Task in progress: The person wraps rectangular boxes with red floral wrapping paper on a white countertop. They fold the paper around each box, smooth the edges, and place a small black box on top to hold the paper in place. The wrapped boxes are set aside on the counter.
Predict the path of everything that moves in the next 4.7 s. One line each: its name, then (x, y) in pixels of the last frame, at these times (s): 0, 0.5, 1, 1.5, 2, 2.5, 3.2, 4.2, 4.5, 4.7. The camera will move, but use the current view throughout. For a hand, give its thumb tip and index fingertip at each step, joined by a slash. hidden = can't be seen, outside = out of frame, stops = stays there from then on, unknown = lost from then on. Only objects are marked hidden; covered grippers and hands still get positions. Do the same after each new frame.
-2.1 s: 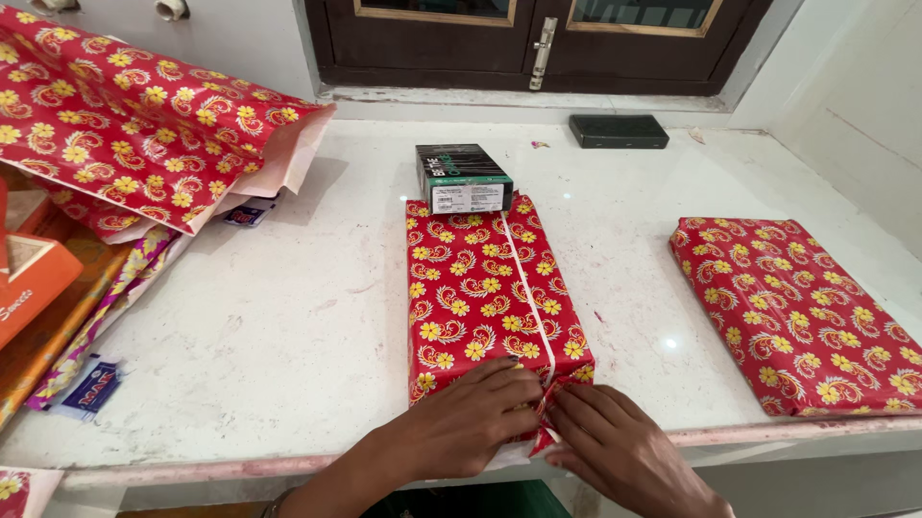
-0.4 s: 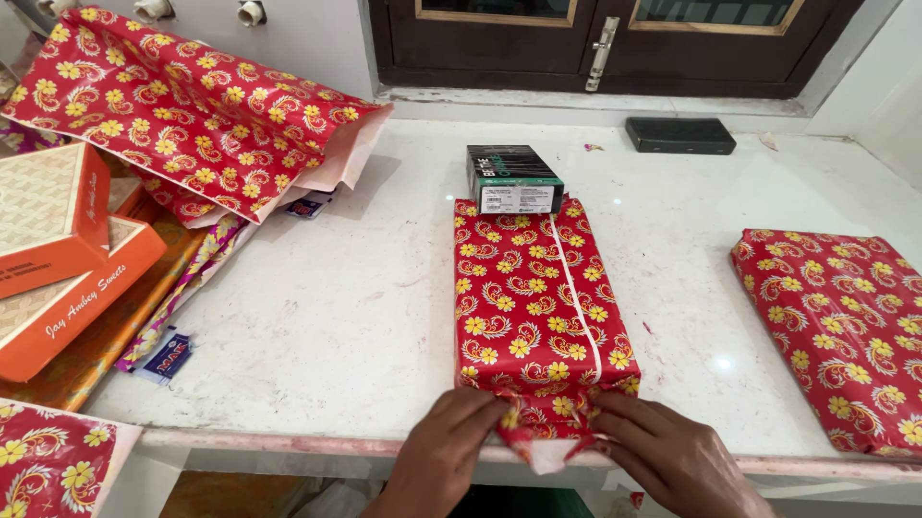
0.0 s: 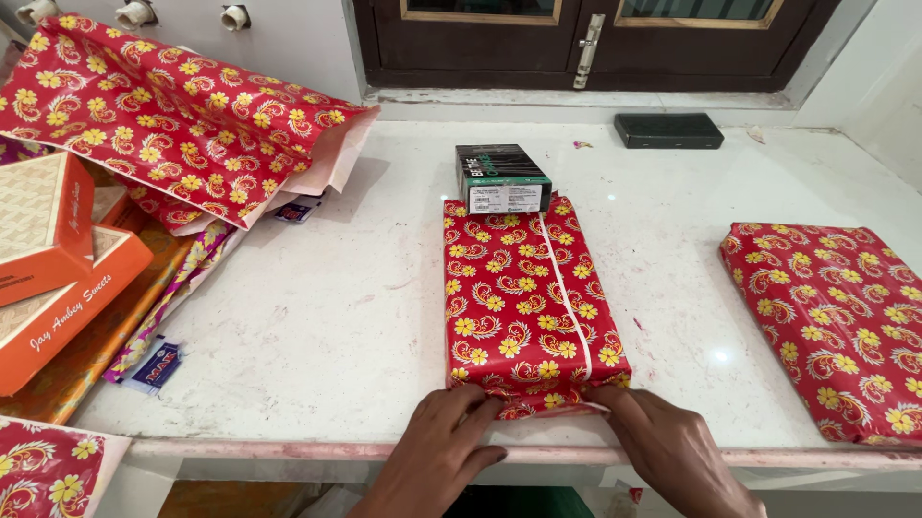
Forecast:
box wrapped in red floral paper: (529, 305) (528, 296) (528, 295) (530, 295) (527, 300) (521, 299) (635, 323) (643, 321) (634, 312) (627, 301)
left hand: (497, 456)/(494, 406) (497, 410)/(501, 387) (506, 371)/(495, 365) (494, 378)/(515, 359) (448, 217)/(438, 194) (464, 202)/(463, 202) (550, 333)/(550, 322) (576, 188)/(585, 150) (569, 234)/(571, 153) (559, 204)/(555, 147)
right hand: (612, 423)/(595, 386) (606, 384)/(607, 365) (597, 350)/(607, 346) (587, 380)/(560, 355) (584, 398)/(552, 350) (556, 405)/(531, 372) (796, 351)/(805, 280) (728, 231)/(707, 142) (725, 222)/(703, 147) (715, 210)/(692, 139)

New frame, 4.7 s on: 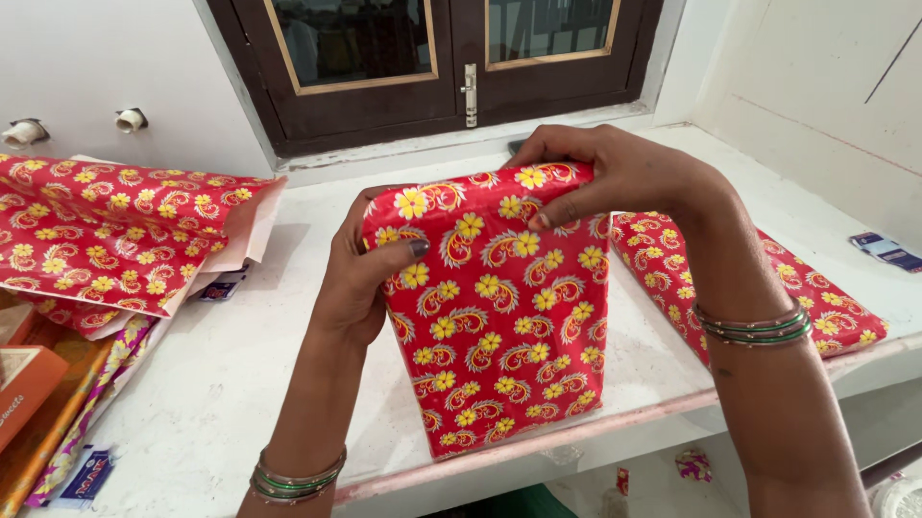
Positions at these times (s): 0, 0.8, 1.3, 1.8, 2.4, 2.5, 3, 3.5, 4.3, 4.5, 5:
box wrapped in red floral paper: (494, 314) (512, 319) (475, 310) (467, 311) (499, 264) (556, 230) (776, 208) (752, 219) (768, 203) (765, 206) (782, 209)
left hand: (417, 246)/(410, 200) (434, 271)/(426, 218) (373, 303)/(358, 239) (360, 314)/(340, 247) (403, 241)/(387, 198) (459, 204)/(438, 165) (713, 125)/(682, 119) (687, 131)/(668, 131) (670, 122)/(659, 126) (676, 132)/(657, 132) (718, 116)/(694, 109)
right hand: (539, 226)/(514, 175) (592, 440)/(590, 379) (590, 416)/(586, 350) (584, 395)/(591, 385) (624, 360)/(621, 345) (683, 324)/(682, 317) (878, 284)/(855, 279) (872, 283)/(856, 280) (890, 311)/(882, 290) (889, 312)/(869, 282) (906, 295)/(863, 279)

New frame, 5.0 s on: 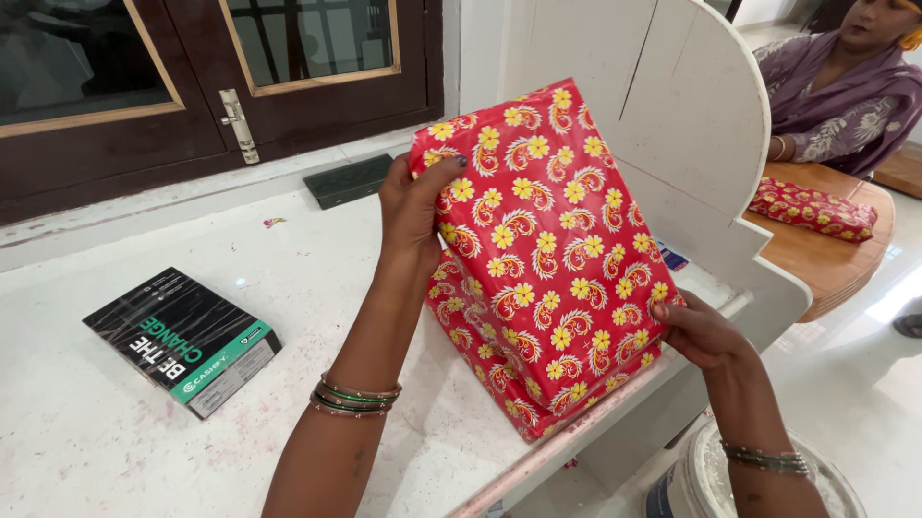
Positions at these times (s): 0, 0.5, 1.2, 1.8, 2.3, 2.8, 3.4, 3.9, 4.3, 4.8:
box wrapped in red floral paper: (547, 242) (625, 211) (536, 226) (538, 275) (560, 303) (543, 291) (538, 284) (542, 292) (546, 287) (545, 279)
left hand: (455, 160)/(439, 147) (539, 230)/(509, 135) (465, 138)/(444, 133) (449, 200)/(440, 206) (458, 231)/(459, 241) (446, 222)/(438, 232) (438, 223)/(435, 228) (503, 358)/(522, 296) (522, 392)/(577, 402) (531, 410)/(546, 384)
right hand: (658, 307)/(632, 289) (635, 331)/(618, 283) (622, 329)/(631, 267) (634, 350)/(643, 287) (636, 385)/(652, 297) (649, 352)/(646, 308) (626, 347)/(635, 299) (633, 362)/(639, 301) (630, 355)/(636, 297) (631, 345)/(644, 294)

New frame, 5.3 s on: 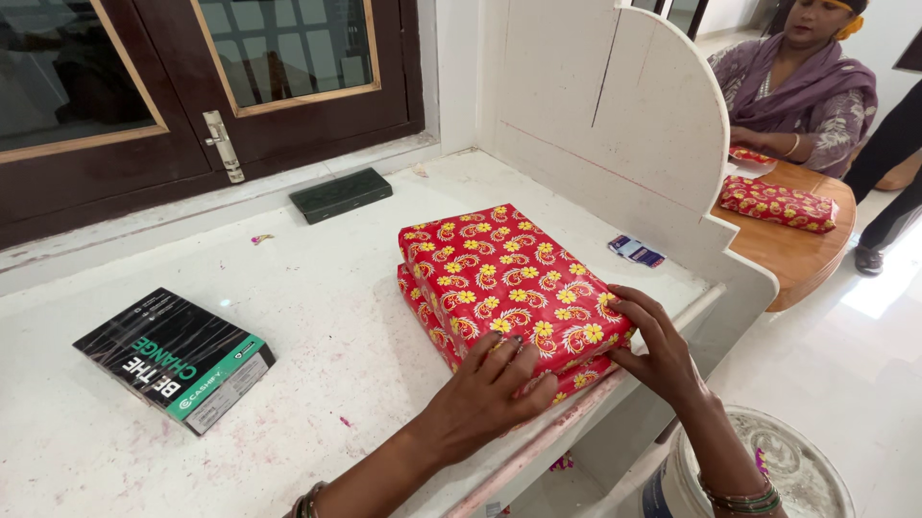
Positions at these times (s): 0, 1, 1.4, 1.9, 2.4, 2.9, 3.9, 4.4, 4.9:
box wrapped in red floral paper: (514, 285) (508, 288) (504, 294) (503, 295) (499, 302) (500, 312) (370, 347) stops
small black and green box: (174, 358) (174, 358) (174, 358) (174, 358) (174, 358) (174, 358) (174, 358) (174, 358) (111, 381)
left hand: (524, 404)/(550, 380) (533, 413)/(565, 405) (534, 405)/(560, 390) (540, 418)/(568, 406) (537, 430)/(566, 400) (426, 296)/(401, 282) (467, 365)/(441, 322) outside outside
right hand: (604, 351)/(613, 302) (617, 349)/(614, 304) (590, 361)/(608, 302) (619, 349)/(601, 307) (620, 381)/(595, 317) (600, 393)/(604, 316) (631, 376)/(618, 309) outside/(265, 499) (118, 484)/(104, 433)

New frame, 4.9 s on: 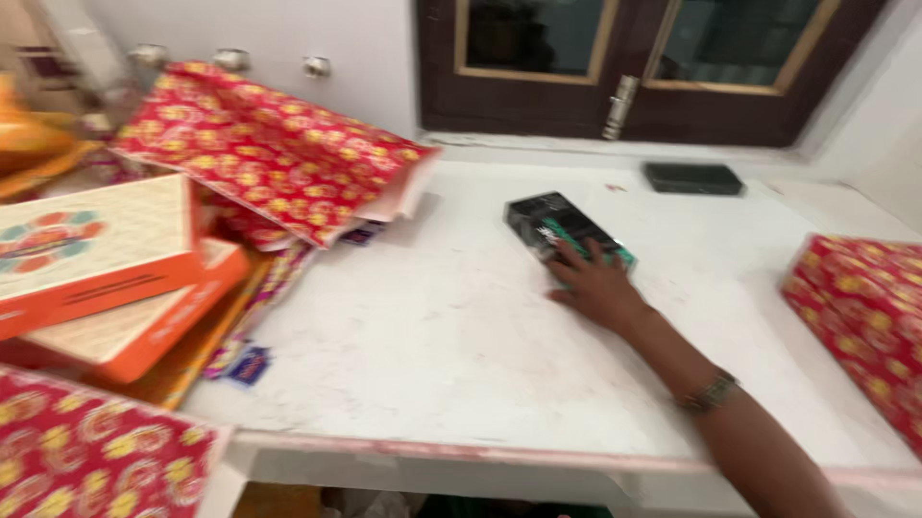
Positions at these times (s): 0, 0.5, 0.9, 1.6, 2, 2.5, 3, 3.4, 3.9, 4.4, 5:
small black and green box: (568, 235) (616, 210) (615, 209) (615, 221) (675, 200) stops
cream and orange sweets box: (79, 248) (79, 248) (50, 242) (3, 144) (322, 55) (678, 179) (778, 153) (778, 159) (898, 141) outside (866, 166)
red floral wrapping paper sheet: (267, 151) (267, 151) (267, 151) (267, 151) (267, 151) (267, 151) (290, 172) (262, 102) outside (566, 256) (585, 291)
left hand: (523, 377)/(548, 323) (247, 310)/(241, 248) (198, 292)/(150, 215) (177, 203)/(147, 143) (410, 198)/(417, 140) (546, 287)/(569, 245) (308, 230)/(282, 222) (244, 98)/(232, 40) (600, 81)/(637, 64) (703, 356)/(692, 337) (633, 337)/(622, 282)
right hand: (554, 299)/(553, 264) (643, 244)/(636, 230) (630, 251)/(630, 228) (639, 276)/(644, 259) (681, 195)/(616, 211) (731, 189)/(704, 178) (817, 174)/(811, 161) (813, 179)/(848, 162) (903, 185)/outside outside (869, 193)/outside

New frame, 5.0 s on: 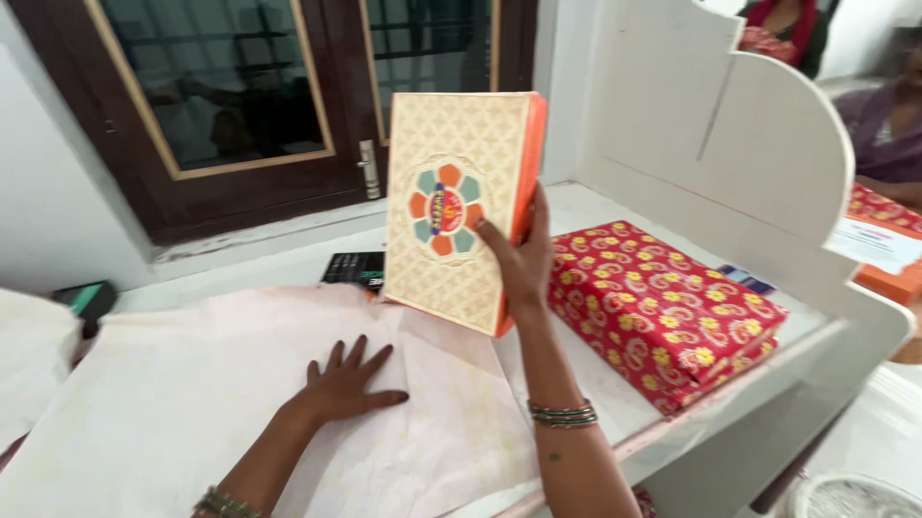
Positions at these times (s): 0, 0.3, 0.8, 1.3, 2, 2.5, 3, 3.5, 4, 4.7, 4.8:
small black and green box: (356, 270) (356, 270) (356, 270) (356, 270) (356, 270) (361, 270) (369, 257) stops
cream and orange sweets box: (458, 209) (455, 211) (411, 245) (314, 406) (331, 408) (329, 413) (330, 413) (322, 409) stops
red floral wrapping paper sheet: (274, 410) (306, 390) (243, 444) (243, 444) (264, 416) (266, 434) (268, 458) stops
left hand: (404, 401)/(387, 347) (436, 351)/(408, 312) (352, 350)/(345, 330) (248, 396)/(244, 391) (263, 406)/(255, 408) (259, 406)/(251, 404) (257, 409)/(252, 400) (248, 400)/(239, 395) (243, 401)/(242, 388) (243, 410)/(251, 401) (244, 411)/(252, 407)
right hand: (480, 224)/(531, 182) (478, 227)/(530, 181) (463, 230)/(459, 219) (371, 322)/(379, 327) (396, 300)/(408, 280) (374, 309)/(377, 292) (362, 326)/(362, 308) (366, 391)/(367, 354) (368, 393)/(366, 366) (380, 382)/(376, 362) (385, 379)/(380, 364)

